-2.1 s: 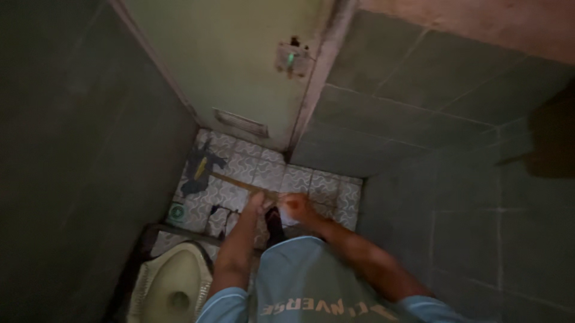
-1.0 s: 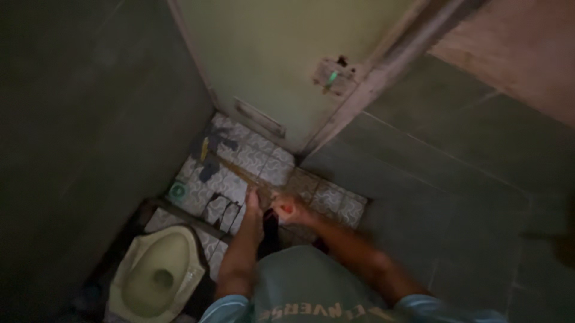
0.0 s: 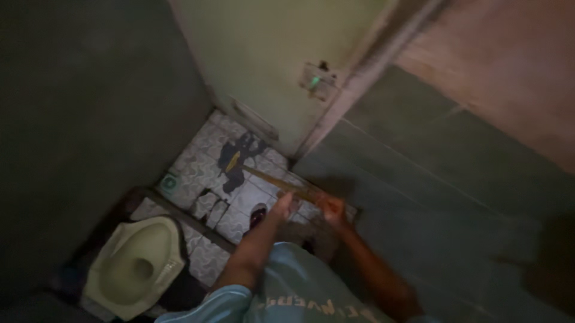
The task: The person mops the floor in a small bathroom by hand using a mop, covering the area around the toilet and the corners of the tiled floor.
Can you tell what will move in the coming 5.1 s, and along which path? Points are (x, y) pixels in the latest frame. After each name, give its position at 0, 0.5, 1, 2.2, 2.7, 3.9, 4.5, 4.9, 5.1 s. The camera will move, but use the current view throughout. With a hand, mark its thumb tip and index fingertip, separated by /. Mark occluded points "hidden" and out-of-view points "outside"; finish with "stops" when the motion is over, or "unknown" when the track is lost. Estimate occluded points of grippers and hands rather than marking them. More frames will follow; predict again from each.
mop with yellow handle and dark cloth head: (259, 174) (220, 168) (292, 183) (270, 173) (273, 180) (254, 176) (207, 182) (211, 177) (215, 182)
left hand: (295, 183)/(300, 187) (259, 181)/(264, 185) (340, 206)/(344, 210) (296, 181)/(302, 184) (303, 183)/(305, 188) (294, 187)/(297, 187) (218, 198)/(221, 197) (239, 209)/(242, 212) (251, 212)/(254, 212)
right hand: (321, 198)/(317, 205) (274, 201)/(274, 203) (384, 218)/(376, 225) (324, 197)/(323, 201) (343, 198)/(334, 200) (316, 208)/(314, 206) (228, 186)/(225, 194) (218, 202)/(222, 205) (227, 209)/(233, 205)

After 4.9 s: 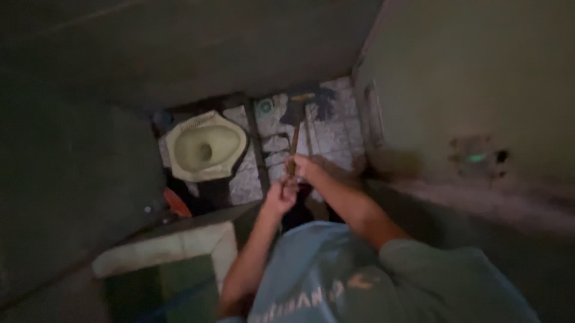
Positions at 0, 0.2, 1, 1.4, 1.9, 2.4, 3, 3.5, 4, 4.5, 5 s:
mop with yellow handle and dark cloth head: (296, 133) (296, 139) (317, 150) (303, 141) (299, 161) (300, 155) (295, 150) (297, 143) (294, 156) (295, 146) (301, 144)
left hand: (289, 175)/(289, 180) (295, 187)/(296, 190) (314, 212)/(314, 217) (299, 207)/(301, 214) (301, 211)/(301, 215) (300, 211)/(302, 210) (281, 224)/(283, 222) (300, 210)/(301, 211) (286, 205)/(289, 210) (296, 198)/(297, 202) (301, 203)/(304, 207)
right hand: (283, 154)/(283, 159) (282, 166)/(288, 168) (305, 181)/(306, 184) (289, 173)/(290, 175) (290, 182)/(292, 186) (305, 182)/(303, 169) (294, 192)/(287, 184) (301, 177)/(297, 175) (289, 182)/(292, 182) (301, 171)/(291, 162) (294, 163)/(294, 166)

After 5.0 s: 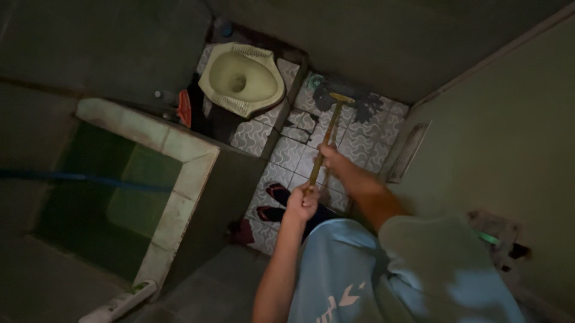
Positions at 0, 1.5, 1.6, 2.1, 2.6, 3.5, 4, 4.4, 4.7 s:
mop with yellow handle and dark cloth head: (332, 127) (327, 132) (326, 134) (331, 127) (327, 128) (330, 126) (333, 120) (318, 136) (331, 124)
left hand: (307, 181)/(309, 185) (305, 181)/(309, 182) (306, 180)/(309, 179) (306, 183)/(309, 185) (312, 180)/(315, 183) (311, 183)/(315, 185) (312, 174)/(313, 178) (301, 172)/(302, 174) (314, 175)/(316, 177)

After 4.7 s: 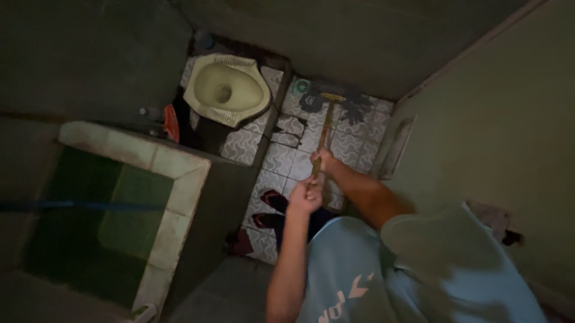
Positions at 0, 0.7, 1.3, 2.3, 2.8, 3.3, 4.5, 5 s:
mop with yellow handle and dark cloth head: (327, 124) (331, 129) (321, 123) (328, 121) (324, 137) (335, 132) (323, 145) (332, 135)
left hand: (311, 175)/(313, 177) (319, 184)/(319, 187) (301, 181)/(301, 187) (308, 160)/(310, 162) (297, 168)/(297, 173) (317, 175)/(318, 178) (302, 184)/(303, 188) (318, 180)/(320, 185)
right hand: (311, 142)/(313, 146) (319, 146)/(319, 152) (308, 143)/(309, 148) (314, 127)/(311, 133) (310, 139)/(307, 144) (325, 140)/(322, 150) (310, 151)/(307, 158) (321, 146)/(318, 150)

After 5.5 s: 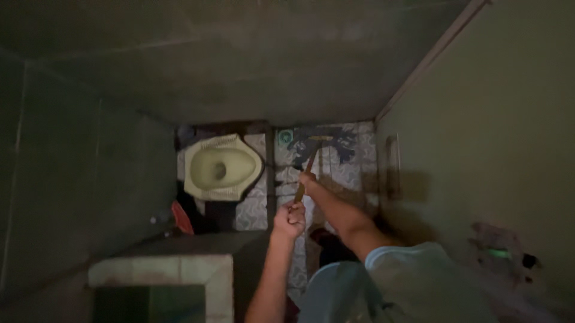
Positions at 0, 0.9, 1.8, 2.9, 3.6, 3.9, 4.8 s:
mop with yellow handle and dark cloth head: (311, 161) (336, 213) (346, 176) (338, 223) (351, 171) (346, 180) (346, 226)
left hand: (293, 200)/(294, 202) (319, 252)/(322, 252) (336, 229)/(343, 231) (326, 261)/(329, 264) (340, 217)/(342, 221) (336, 231)/(339, 235) (329, 256)/(333, 260)
right hand: (299, 170)/(296, 175) (322, 218)/(320, 224) (337, 194)/(334, 202) (328, 224)/(328, 233) (339, 179)/(339, 186) (336, 192)/(336, 200) (335, 219)/(333, 231)

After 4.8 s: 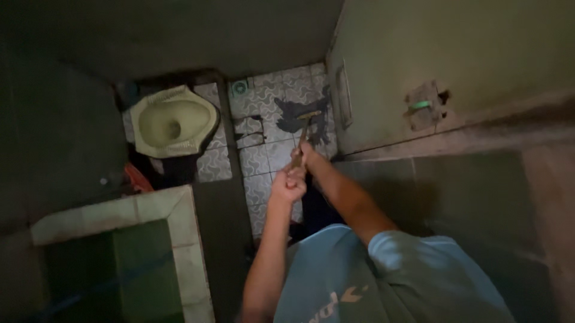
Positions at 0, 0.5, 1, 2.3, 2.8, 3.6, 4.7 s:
mop with yellow handle and dark cloth head: (305, 134) (297, 83) (302, 89) (294, 133) (304, 113) (297, 117) (309, 84)
left hand: (292, 162)/(295, 162) (301, 124)/(307, 124) (306, 133)/(312, 135) (295, 160)/(296, 166) (303, 153)/(305, 156) (295, 155)/(296, 160) (307, 133)/(313, 134)
right hand: (296, 135)/(295, 144) (291, 97)/(296, 104) (300, 107)/(301, 111) (284, 132)/(287, 140) (298, 125)/(299, 133) (295, 127)/(294, 135) (304, 106)/(304, 110)

